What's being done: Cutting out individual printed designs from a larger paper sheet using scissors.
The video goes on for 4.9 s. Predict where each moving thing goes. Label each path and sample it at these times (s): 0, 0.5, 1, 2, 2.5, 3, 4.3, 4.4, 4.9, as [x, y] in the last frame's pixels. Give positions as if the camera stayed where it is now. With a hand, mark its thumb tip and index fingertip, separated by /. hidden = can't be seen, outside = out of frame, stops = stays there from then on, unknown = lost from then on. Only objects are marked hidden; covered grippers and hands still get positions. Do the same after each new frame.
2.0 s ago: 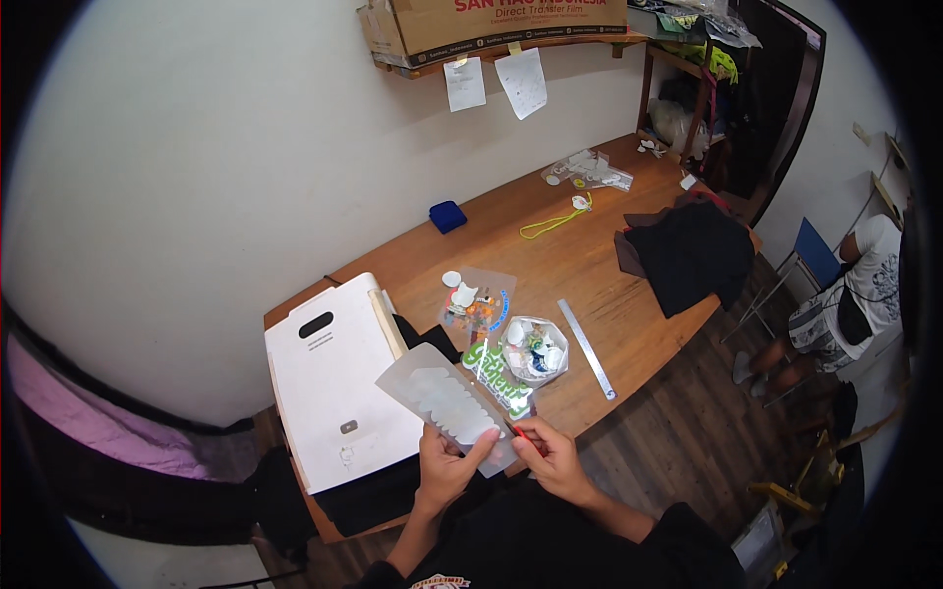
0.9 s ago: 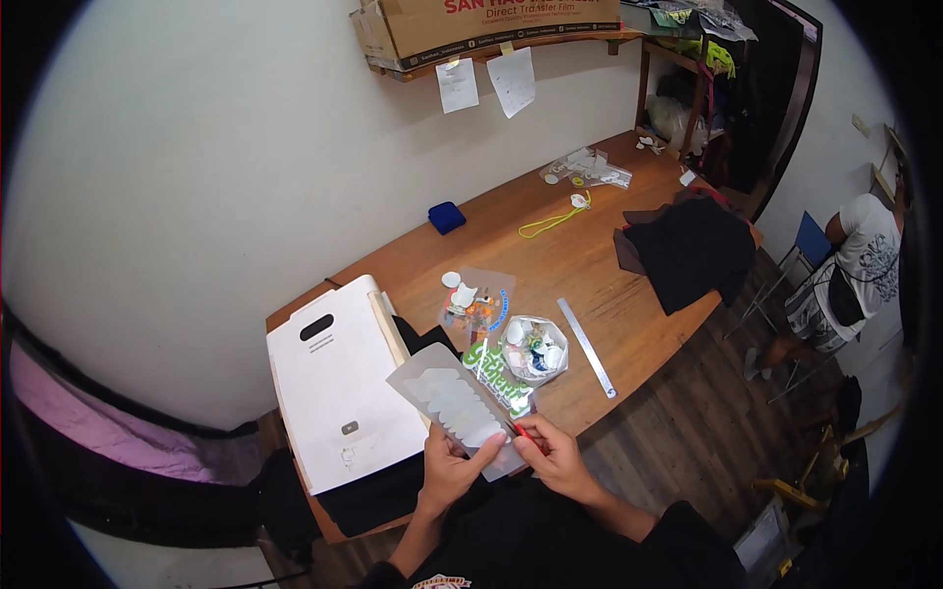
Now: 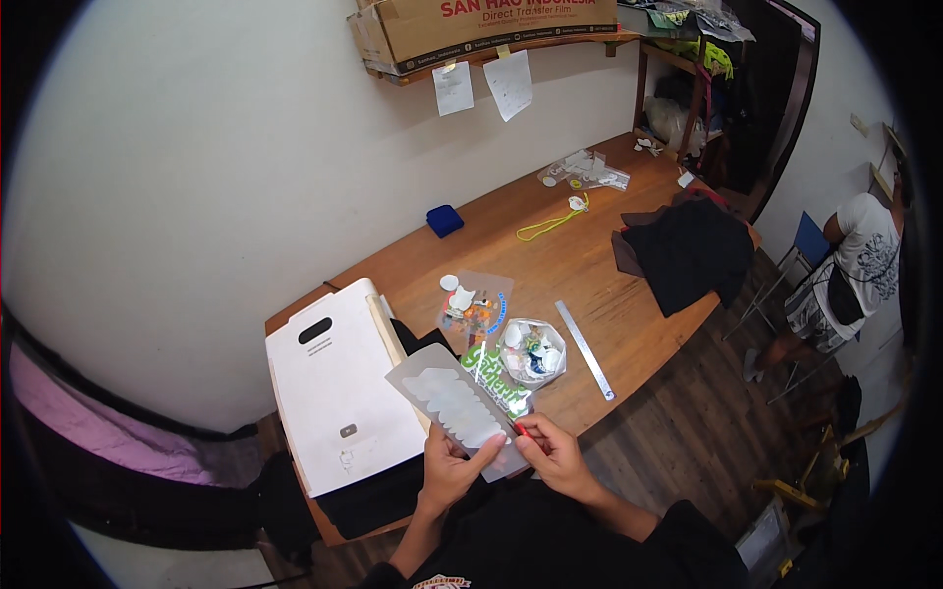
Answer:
translucent transfer film sheet with white design: [454, 408] [462, 410] [467, 407] [475, 410] [479, 412] stops
left hand: [490, 439]/[464, 407] [497, 441]/[475, 413] [497, 442]/[474, 408] [504, 450]/[482, 409] [506, 450]/[480, 406] [507, 449]/[482, 407] [507, 453]/[482, 410] stops

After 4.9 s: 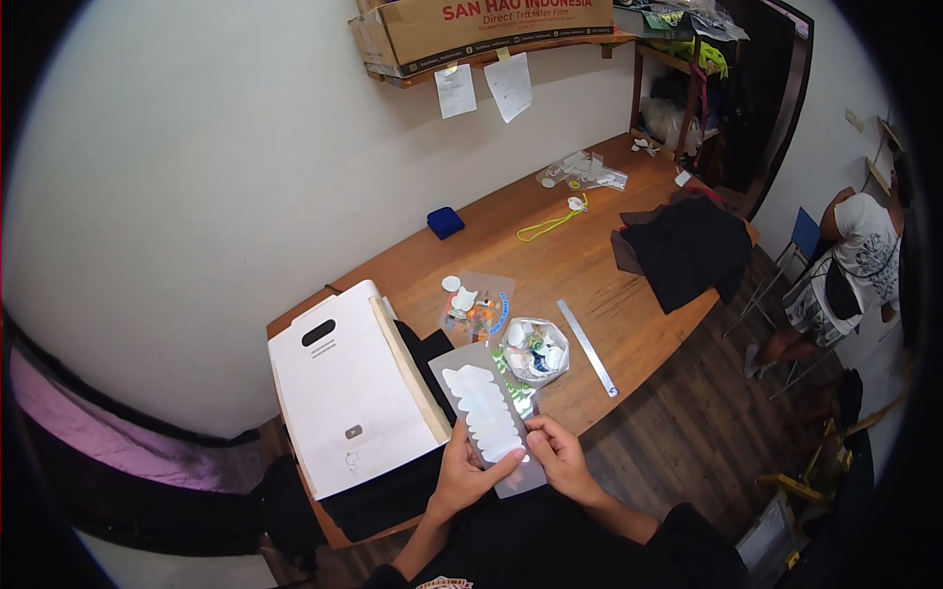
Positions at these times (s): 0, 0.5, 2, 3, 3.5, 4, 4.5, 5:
right hand: [523, 437]/[515, 429] [527, 448]/[518, 434] [522, 446]/[511, 440] [525, 441]/[513, 436] [527, 441]/[515, 436] [526, 439]/[517, 429] [539, 439]/[518, 433] [540, 447]/[521, 433]

